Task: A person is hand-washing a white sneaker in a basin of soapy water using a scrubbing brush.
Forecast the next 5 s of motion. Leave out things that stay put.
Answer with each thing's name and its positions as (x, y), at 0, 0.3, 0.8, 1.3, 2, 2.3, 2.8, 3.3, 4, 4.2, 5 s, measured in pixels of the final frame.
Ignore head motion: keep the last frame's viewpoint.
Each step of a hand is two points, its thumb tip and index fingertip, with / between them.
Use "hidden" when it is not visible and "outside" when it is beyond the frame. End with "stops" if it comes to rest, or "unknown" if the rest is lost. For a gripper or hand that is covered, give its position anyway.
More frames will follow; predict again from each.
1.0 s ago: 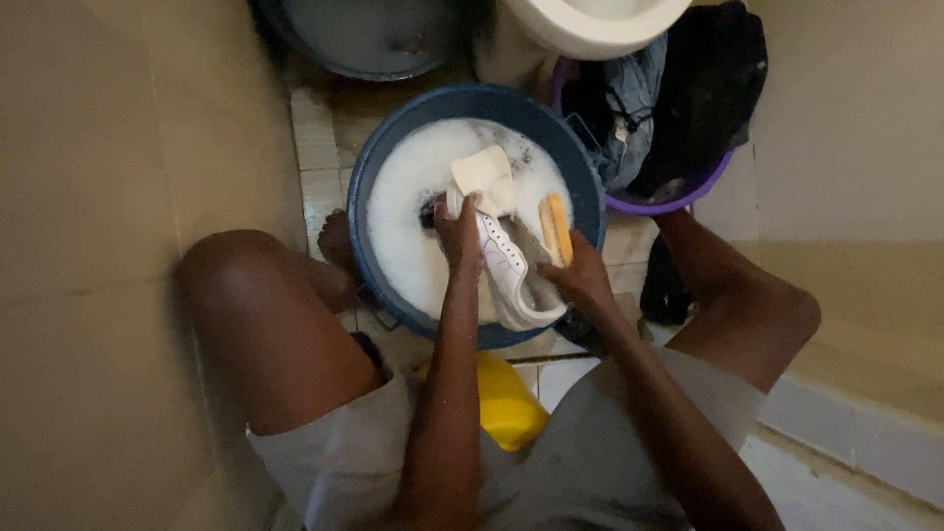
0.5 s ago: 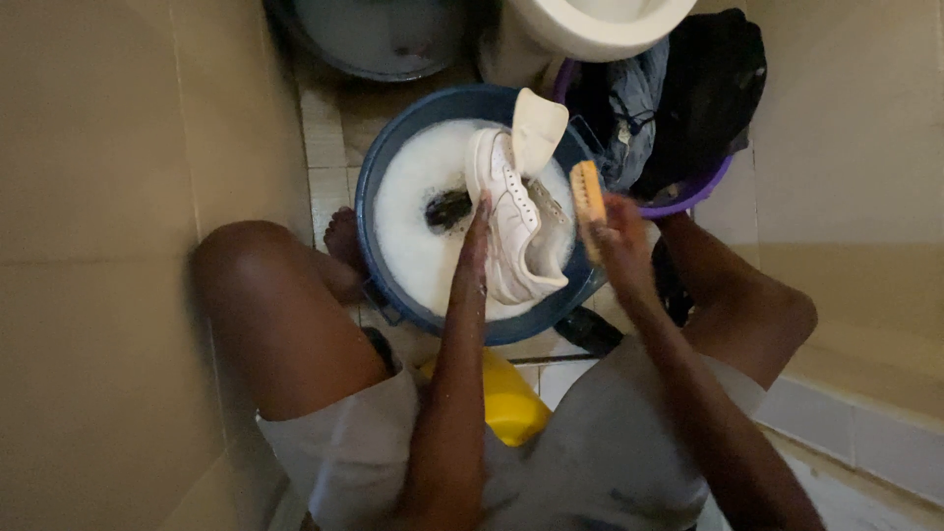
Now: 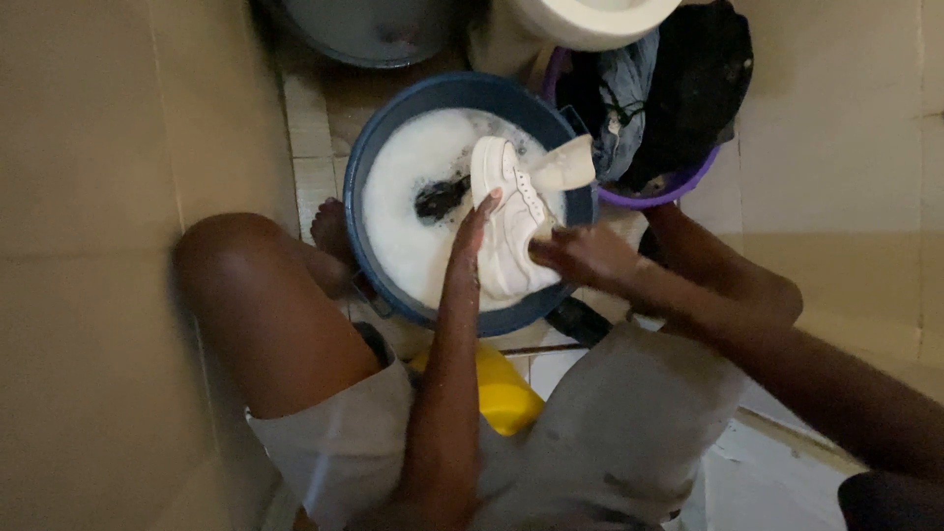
white sneaker: (510, 218) (509, 232) (509, 226) (525, 230) (519, 235) (521, 228) (524, 197) (501, 218) (519, 194) (518, 199) (484, 191)
orange scrubbing brush: (546, 243) (543, 252) (543, 260) (565, 202) (556, 265) (552, 293) (527, 234) (477, 259) (489, 253) (504, 243) (486, 263)
left hand: (523, 198)/(511, 194) (510, 203)/(506, 204) (521, 196)/(509, 188) (530, 200)/(526, 196) (513, 209)/(498, 196) (515, 199)/(498, 186) (479, 201)/(491, 202) (474, 205)/(448, 223) (491, 208)/(471, 212) (490, 215)/(455, 225) (468, 218)/(427, 226)
right hand: (542, 261)/(539, 248) (545, 261)/(536, 246) (554, 253)/(542, 233) (552, 228)/(554, 216) (537, 288)/(530, 294) (543, 278)/(532, 284) (500, 244)/(518, 236) (467, 276)/(474, 257) (479, 270)/(493, 255) (493, 259)/(492, 261) (485, 282)/(497, 259)

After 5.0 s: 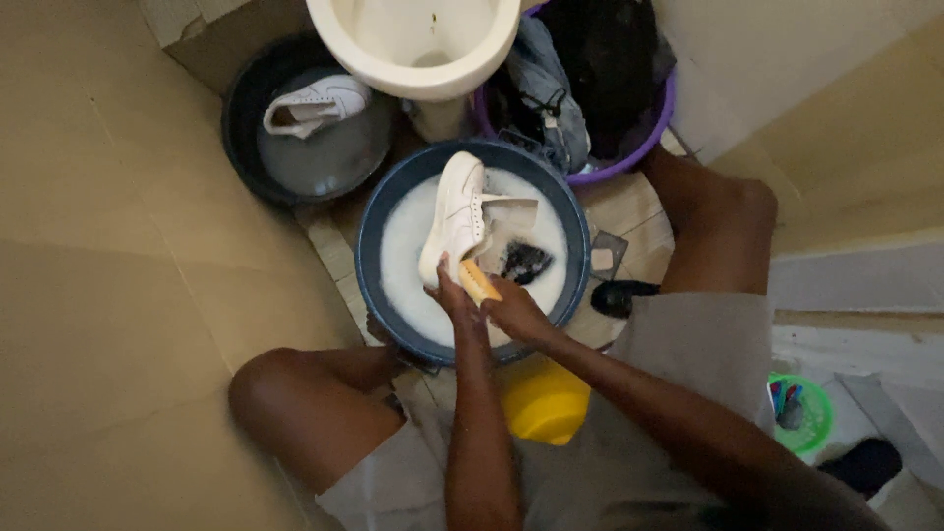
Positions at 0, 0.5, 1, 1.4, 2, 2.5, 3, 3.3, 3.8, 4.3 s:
white sneaker: (457, 224) (492, 222) (465, 233) (457, 242) (478, 227) (477, 208) (483, 213) (486, 221) (482, 232) (471, 225)
orange scrubbing brush: (478, 282) (517, 251) (509, 243) (479, 275) (474, 291) (464, 277) (472, 285) (476, 290) (477, 293) (485, 252)
left hand: (450, 252)/(430, 273) (472, 240)/(452, 259) (448, 252)/(430, 276) (437, 262)/(432, 291) (445, 255)/(458, 255) (456, 238)/(454, 231) (449, 236)/(463, 239) (460, 238)/(469, 243) (453, 239)/(441, 268) (460, 251)/(439, 271)
right hand: (479, 298)/(490, 274) (503, 276)/(506, 262) (508, 277)/(495, 250) (486, 296)/(473, 267) (476, 302)/(470, 283) (461, 293)/(460, 273) (470, 303)/(473, 277) (482, 314)/(476, 281) (490, 314)/(479, 281) (483, 266)/(478, 269)

